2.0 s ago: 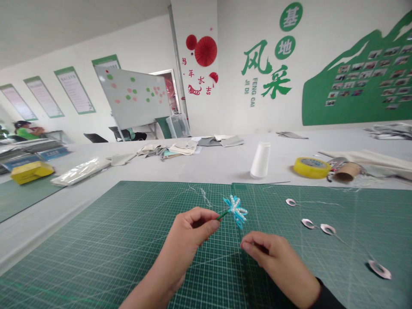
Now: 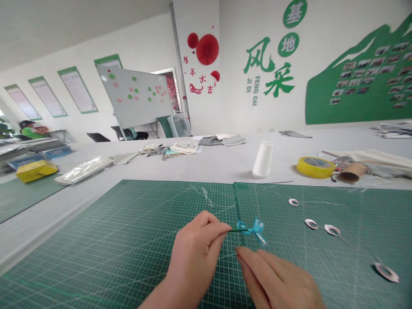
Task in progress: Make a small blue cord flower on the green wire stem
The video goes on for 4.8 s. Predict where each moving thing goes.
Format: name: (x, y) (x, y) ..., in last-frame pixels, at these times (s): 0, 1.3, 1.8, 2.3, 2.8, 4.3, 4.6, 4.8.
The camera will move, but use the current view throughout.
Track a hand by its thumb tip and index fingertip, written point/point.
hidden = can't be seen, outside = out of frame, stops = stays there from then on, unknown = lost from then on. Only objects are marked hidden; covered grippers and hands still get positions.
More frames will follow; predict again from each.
blue cord flower on green wire stem: (248, 229) (259, 233) (244, 219) (250, 230) (257, 263) (244, 224) (247, 238) (246, 250)
left hand: (221, 230)/(234, 232) (228, 236)/(232, 238) (218, 227)/(226, 230) (219, 230)/(226, 237) (228, 245)/(236, 256) (217, 229)/(223, 234) (221, 234)/(229, 243) (225, 241)/(234, 251)
right hand: (244, 263)/(234, 254) (241, 241)/(244, 256) (240, 263)/(235, 276) (255, 261)/(242, 260) (258, 243)/(253, 247) (238, 265)/(228, 268) unknown

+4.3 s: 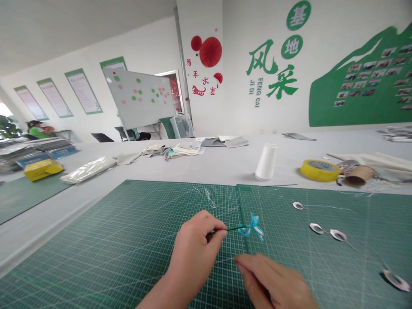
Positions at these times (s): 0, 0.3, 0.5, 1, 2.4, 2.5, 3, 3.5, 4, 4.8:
blue cord flower on green wire stem: (249, 227) (252, 241) (251, 253) (290, 294) (250, 253) (260, 272) (276, 258) (249, 220) (247, 243) (276, 255)
left hand: (221, 231)/(228, 236) (225, 236)/(234, 246) (229, 244)/(238, 253) (244, 261)/(254, 270) (228, 242)/(238, 253) (233, 249)/(243, 265) (236, 244)/(241, 252) (221, 226)/(225, 232) (224, 236)/(234, 245) (240, 249)/(241, 252)

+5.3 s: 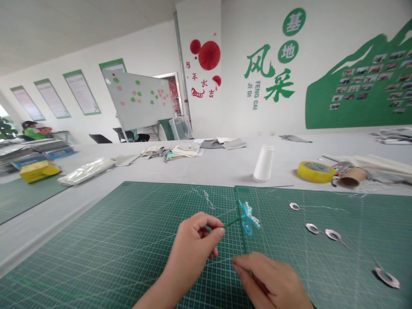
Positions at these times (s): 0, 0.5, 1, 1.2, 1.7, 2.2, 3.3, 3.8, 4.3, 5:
blue cord flower on green wire stem: (245, 218) (250, 243) (269, 294) (281, 277) (245, 220) (244, 247) (250, 222) (244, 219) (246, 252) (271, 256)
left hand: (223, 228)/(223, 231) (226, 236)/(234, 245) (243, 266)/(251, 283) (239, 254)/(246, 262) (221, 228)/(223, 232) (225, 239)/(233, 248) (225, 232)/(225, 234) (219, 228)/(222, 232) (230, 246)/(238, 256) (236, 251)/(239, 256)
right hand: (240, 267)/(232, 273) (258, 261)/(248, 254) (255, 240)/(253, 249) (249, 242)/(251, 253) (240, 266)/(233, 273) (256, 255)/(249, 256) (236, 255)/(239, 272) (239, 269)/(230, 271) unknown

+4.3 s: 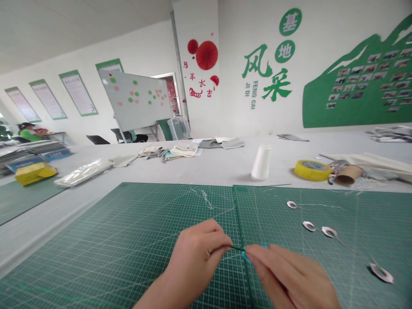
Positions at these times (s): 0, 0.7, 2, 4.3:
blue cord flower on green wire stem: (243, 251) (267, 254) (238, 246) (239, 219)
left hand: (227, 245)/(235, 254) (232, 250)/(236, 255) (220, 242)/(227, 252) (220, 234)/(223, 232)

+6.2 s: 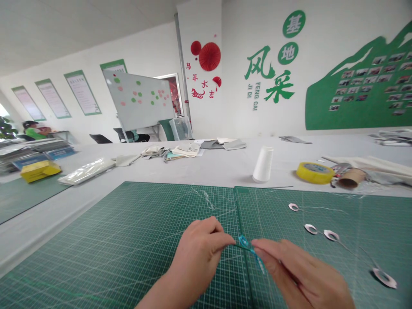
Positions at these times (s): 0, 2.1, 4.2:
blue cord flower on green wire stem: (245, 245) (242, 249) (249, 260)
left hand: (223, 239)/(239, 245) (222, 239)/(227, 251) (229, 249)/(233, 260)
right hand: (263, 257)/(252, 249) (256, 253)/(253, 258) unknown

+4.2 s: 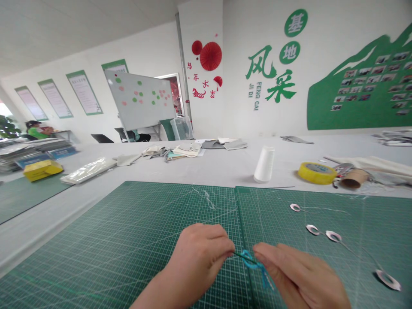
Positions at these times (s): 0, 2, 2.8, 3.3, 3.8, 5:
blue cord flower on green wire stem: (250, 260) (253, 266) (263, 246) (242, 224) (241, 248) (257, 238)
left hand: (230, 249)/(234, 260) (231, 250)/(235, 260) (230, 245)/(230, 249) (214, 228)/(218, 233) (223, 241)/(229, 251) (226, 239)/(226, 244)

